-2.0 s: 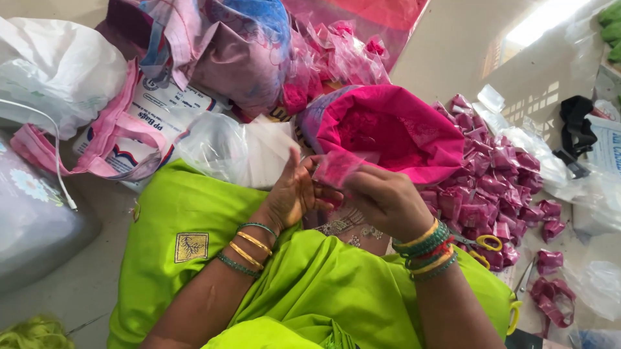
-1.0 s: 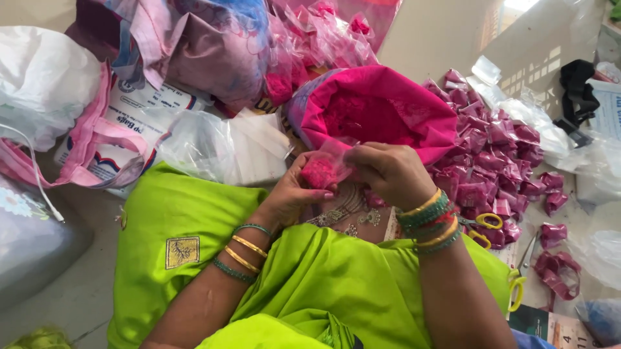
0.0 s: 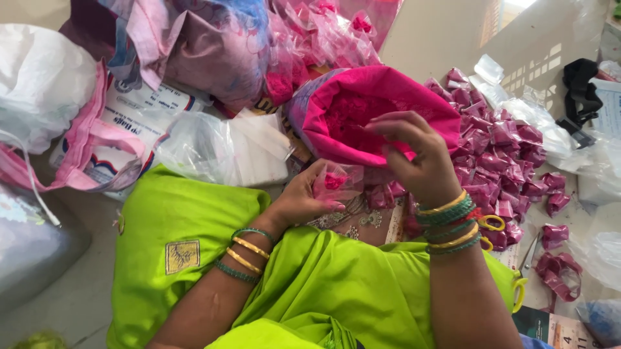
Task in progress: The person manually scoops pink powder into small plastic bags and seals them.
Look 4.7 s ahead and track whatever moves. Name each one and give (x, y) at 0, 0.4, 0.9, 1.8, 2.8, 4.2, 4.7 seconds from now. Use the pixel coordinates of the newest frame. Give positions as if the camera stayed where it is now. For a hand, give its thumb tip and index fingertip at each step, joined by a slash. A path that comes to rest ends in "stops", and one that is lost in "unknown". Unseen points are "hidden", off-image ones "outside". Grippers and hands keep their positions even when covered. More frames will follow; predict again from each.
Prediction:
small clear plastic bag: (337, 181) (335, 181) (331, 174) (322, 162) (322, 158) (303, 160) (314, 160)
metal spoon: hidden hidden hidden (375, 120) (340, 160) (366, 134) (378, 117)
left hand: (342, 210)/(343, 176) (341, 206)/(340, 171) (339, 194)/(334, 157) (332, 182)/(324, 155) (316, 169)/(324, 150) (265, 139)/(310, 144) (279, 140)/(320, 150)
right hand: (387, 149)/(372, 128) (354, 128)/(361, 124) (378, 127)/(390, 133) (407, 110)/(416, 114) (349, 168)/(357, 164) (374, 126)/(381, 132) (414, 105)/(423, 110)

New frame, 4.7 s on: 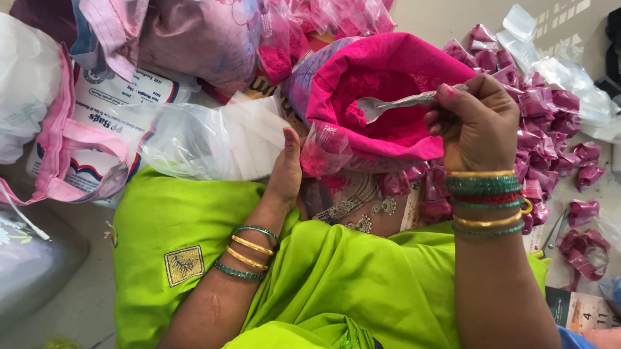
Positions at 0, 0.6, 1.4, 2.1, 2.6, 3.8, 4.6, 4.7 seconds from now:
small clear plastic bag: (324, 150) (312, 144) (334, 178) (442, 2) hidden hidden hidden hidden
metal spoon: (403, 102) (408, 119) hidden hidden hidden hidden hidden hidden
left hand: (284, 131)/(330, 136) (265, 130)/(324, 137) (341, 184)/(340, 179) (261, 128)/(292, 131) (300, 128)/(294, 137) (274, 132)/(270, 125) (265, 121)/(263, 121) (271, 121)/(264, 123)
right hand: (449, 86)/(461, 92) (411, 119)/(422, 128) (358, 188)/(360, 170) outside outside (313, 186)/(316, 178) stops

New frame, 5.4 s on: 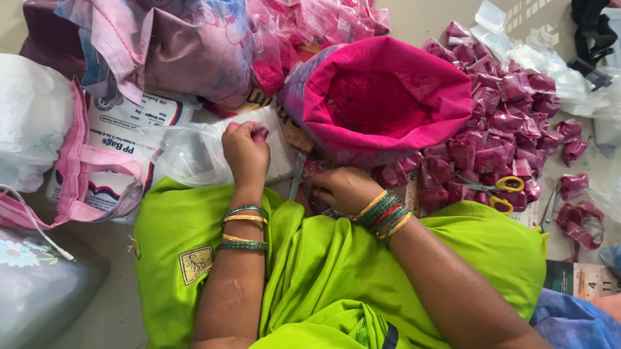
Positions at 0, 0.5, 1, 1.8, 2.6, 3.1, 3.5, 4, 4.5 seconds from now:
small clear plastic bag: (260, 134) (288, 141) (296, 146) (320, 166) (302, 150) (319, 168) (312, 179) (321, 181) (320, 184)
left hand: (260, 132)/(258, 126) (273, 126)/(269, 122) (271, 133)/(272, 130) (319, 163)/(323, 148) (263, 157)/(264, 132) (317, 159)/(322, 154) (314, 169)/(313, 165) (309, 163)/(302, 167) (308, 164)/(303, 172)
right hand: (316, 197)/(311, 187) (313, 188)/(314, 144) (327, 159)/(327, 163) (331, 157)/(320, 161) (323, 154)/(320, 160) (338, 138)/(326, 156) (324, 173)/(310, 159) (325, 168)/(319, 154) (338, 181)/(332, 178)

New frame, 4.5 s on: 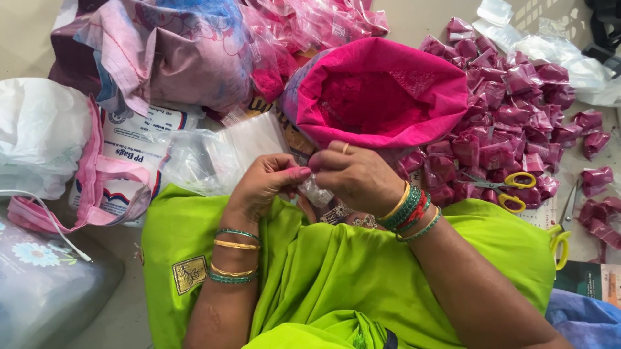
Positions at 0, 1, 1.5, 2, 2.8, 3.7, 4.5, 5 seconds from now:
small clear plastic bag: (314, 190) (339, 176) (328, 167) (328, 169) (298, 156) (298, 153) (307, 148) (305, 150)
metal spoon: hidden hidden hidden hidden hidden (375, 122) (382, 105) (358, 121)
left hand: (305, 169)/(300, 177) (342, 217)/(355, 159) (336, 190)/(338, 143) (338, 190)/(335, 140) (321, 166)/(300, 123) (316, 157)/(291, 119) (321, 160)/(291, 111) (318, 160)/(292, 109)
right hand: (330, 186)/(323, 184) (345, 214)/(330, 206) (383, 138)/(376, 132) (343, 109)/(334, 96) (397, 118)/(408, 113) (411, 109)/(421, 109) (434, 93)/(440, 91) (404, 102)/(413, 102)

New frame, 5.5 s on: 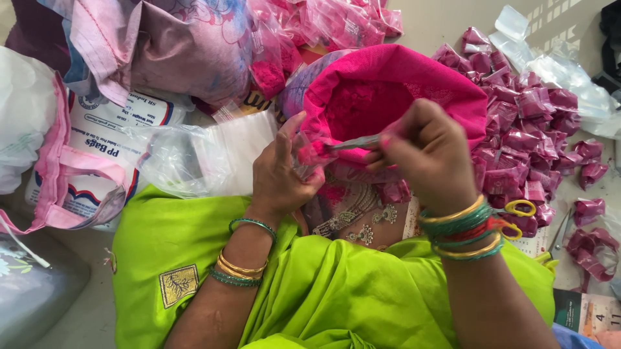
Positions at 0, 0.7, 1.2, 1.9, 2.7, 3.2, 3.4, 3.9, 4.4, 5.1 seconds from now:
small clear plastic bag: (309, 156) (302, 155) (303, 158) (303, 156) (302, 157) (311, 158) (311, 163) (319, 165) (326, 178) (318, 186)
metal spoon: (353, 143) (409, 106) (384, 133) (382, 119) (367, 134) (335, 158) (322, 175) (396, 109) (376, 118) (381, 100)
left hand: (319, 168)/(299, 112) (322, 161)/(288, 112) (332, 169)/(284, 114) (332, 170)/(285, 114) (330, 167)/(288, 114) (325, 165)/(296, 116) (325, 173)/(306, 118) (333, 178)/(317, 125) (333, 185)/(330, 154) (327, 193)/(316, 176)
right hand: (389, 136)/(398, 138) (454, 107)/(468, 114) (392, 125)/(402, 126) (427, 113)/(438, 114) (420, 120)/(429, 116) (348, 167)/(353, 165) (338, 202)/(341, 191) (441, 99)/(453, 101) (381, 102)/(389, 102) (423, 93)/(432, 94)

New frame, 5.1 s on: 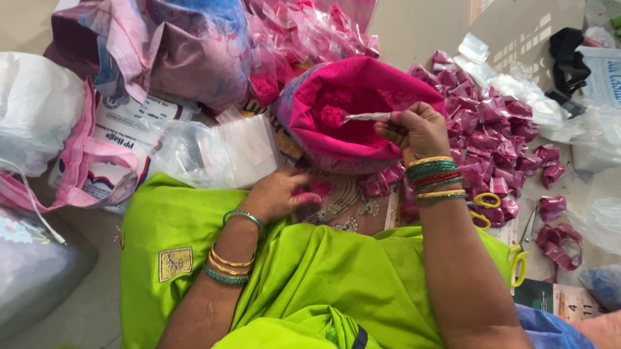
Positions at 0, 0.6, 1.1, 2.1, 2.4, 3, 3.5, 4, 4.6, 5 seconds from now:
small clear plastic bag: (309, 193) (321, 190) (305, 196) (295, 169) (295, 169) (298, 171) (299, 171) (294, 166) (271, 148) (296, 165)
metal spoon: (363, 117) (372, 110) (370, 111) (349, 130) (343, 140) (340, 149) (303, 167) (379, 107) (367, 121) (361, 127)
left hand: (316, 199)/(307, 184) (335, 223)/(352, 212) (333, 218)/(331, 219) (294, 172)/(296, 161) (296, 170)/(294, 157) (300, 173)/(293, 155) (299, 176)/(296, 156) (289, 165)/(292, 143) (251, 143)/(262, 123) (292, 166)/(295, 146)
right hand: (398, 112)/(406, 113) (409, 107)/(417, 107) (407, 109)/(416, 110) (391, 120)/(397, 121) (381, 126)/(390, 127) (368, 134)/(377, 135) (314, 178)/(316, 172) (418, 105)/(426, 109) (366, 129)/(373, 126) (381, 120)/(391, 121)

